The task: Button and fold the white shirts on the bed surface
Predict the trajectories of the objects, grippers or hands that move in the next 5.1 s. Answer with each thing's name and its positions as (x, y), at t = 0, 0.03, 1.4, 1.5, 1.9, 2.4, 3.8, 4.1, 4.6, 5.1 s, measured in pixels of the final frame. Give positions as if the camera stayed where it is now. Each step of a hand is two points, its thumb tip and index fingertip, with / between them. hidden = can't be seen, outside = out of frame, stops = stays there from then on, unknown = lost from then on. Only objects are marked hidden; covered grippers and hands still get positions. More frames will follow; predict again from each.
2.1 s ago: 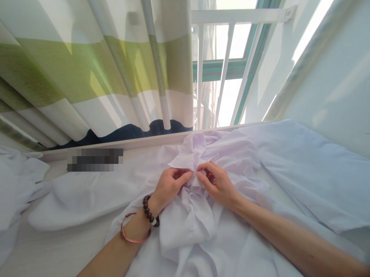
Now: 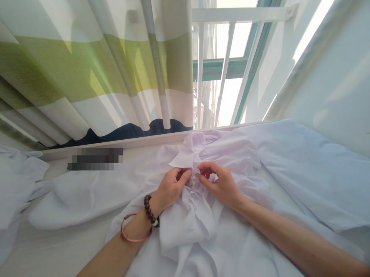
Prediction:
left hand: (193, 171)/(193, 178) (193, 171)/(192, 179) (193, 178)/(194, 186) (193, 178)/(193, 187) (194, 179)/(195, 186) (194, 177)/(195, 186) (195, 177)/(196, 186) (191, 173)/(187, 184) (189, 172)/(188, 183) (192, 175)/(193, 176)
right hand: (199, 176)/(198, 171) (199, 176)/(198, 172) (196, 177)/(199, 169) (196, 177)/(199, 170) (197, 182)/(199, 173) (196, 179)/(199, 171) (198, 178)/(200, 169) (199, 175)/(208, 168) (197, 176)/(193, 177) (197, 176)/(198, 181)

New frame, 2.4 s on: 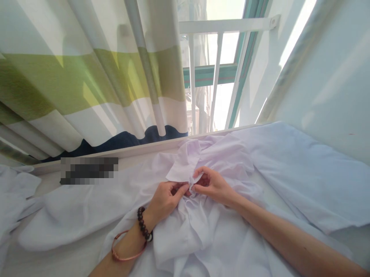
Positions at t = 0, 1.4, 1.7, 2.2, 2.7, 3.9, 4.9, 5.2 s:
left hand: (190, 186)/(191, 195) (190, 185)/(192, 195) (186, 182)/(183, 194) (184, 181)/(184, 192) (187, 183)/(189, 185) (188, 184)/(189, 181) (188, 185)/(188, 185) (188, 184)/(190, 186)
right hand: (192, 188)/(194, 179) (194, 186)/(196, 178) (194, 184)/(202, 177) (192, 185)/(189, 186) (193, 184)/(194, 189) (193, 185)/(190, 186) (191, 187)/(191, 189) (190, 186)/(194, 190)

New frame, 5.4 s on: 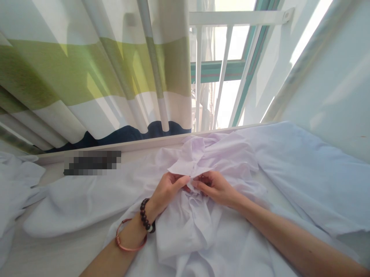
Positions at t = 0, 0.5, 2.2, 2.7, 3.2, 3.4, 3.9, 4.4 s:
white button-up collared shirt: (196, 215) (196, 214) (189, 210) (188, 212) (188, 211) (188, 211) (188, 209) (189, 207)
left hand: (192, 177)/(195, 178) (186, 168)/(191, 176) (153, 149)/(148, 164) (155, 158)/(158, 145) (158, 152)/(164, 134) (155, 145)/(161, 146) (155, 139)/(155, 136) (148, 136)/(147, 141)
right hand: (193, 183)/(195, 186) (197, 176)/(197, 181) (190, 164)/(189, 158) (196, 144)/(196, 138) (198, 138)/(200, 142) (202, 124)/(202, 132) (199, 139)/(204, 145) (203, 146)/(206, 149)

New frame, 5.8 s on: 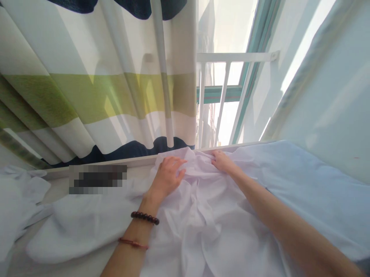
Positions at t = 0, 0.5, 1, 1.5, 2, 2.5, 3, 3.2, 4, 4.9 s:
white button-up collared shirt: (201, 219) (203, 222) (205, 225) (207, 228) (202, 229) (204, 226) (205, 233) (206, 235) (202, 223) (206, 243)
left hand: (182, 170)/(186, 163) (189, 179)/(189, 170) (188, 180)/(188, 171) (188, 182)/(189, 173) (187, 181)/(188, 172) (187, 180)/(188, 171) (185, 183)/(186, 172) (173, 182)/(172, 171) (155, 152)/(156, 151) (182, 209)/(183, 200)

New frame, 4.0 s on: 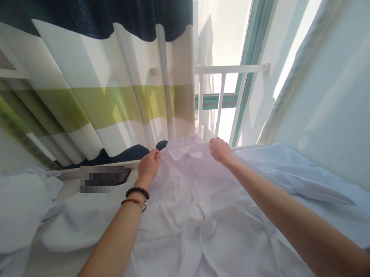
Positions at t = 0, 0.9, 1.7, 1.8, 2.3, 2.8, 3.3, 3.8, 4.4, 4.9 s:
white button-up collared shirt: (199, 219) (203, 235) (203, 235) (204, 231) (198, 210) (198, 209) (197, 209) (196, 209) (195, 212) (196, 220)
left hand: (158, 155)/(159, 154) (181, 205)/(183, 198) (176, 175)/(177, 175) (172, 166)/(171, 162) (175, 155)/(170, 159) (170, 153)/(170, 156) (169, 157)/(163, 159) (169, 150)/(163, 159) (169, 150)/(165, 146) (177, 169)/(178, 158)
right hand: (210, 147)/(209, 145) (207, 191)/(205, 183) (208, 175)/(204, 175) (204, 162)/(203, 157) (197, 148)/(198, 154) (207, 153)/(217, 160) (214, 161)/(220, 161) (208, 144)/(215, 154) (199, 149)/(199, 145) (193, 168)/(194, 157)

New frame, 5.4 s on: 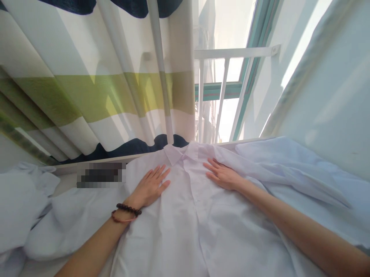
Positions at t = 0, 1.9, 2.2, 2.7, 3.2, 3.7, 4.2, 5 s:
white button-up collared shirt: (197, 218) (197, 219) (195, 209) (193, 205) (192, 199) (191, 202) stops
left hand: (168, 181)/(169, 170) (149, 156)/(146, 156) (147, 152)/(147, 152) (167, 153)/(165, 145) (176, 146)/(174, 145) (174, 148)/(172, 148) (172, 144)/(173, 145) (177, 154)/(177, 148)
right hand: (206, 173)/(204, 163) (217, 147)/(219, 150) (217, 138)/(217, 141) (203, 146)/(202, 136) (193, 146)/(194, 145) (193, 148)/(194, 147) (197, 143)/(195, 147) (190, 153)/(190, 146)

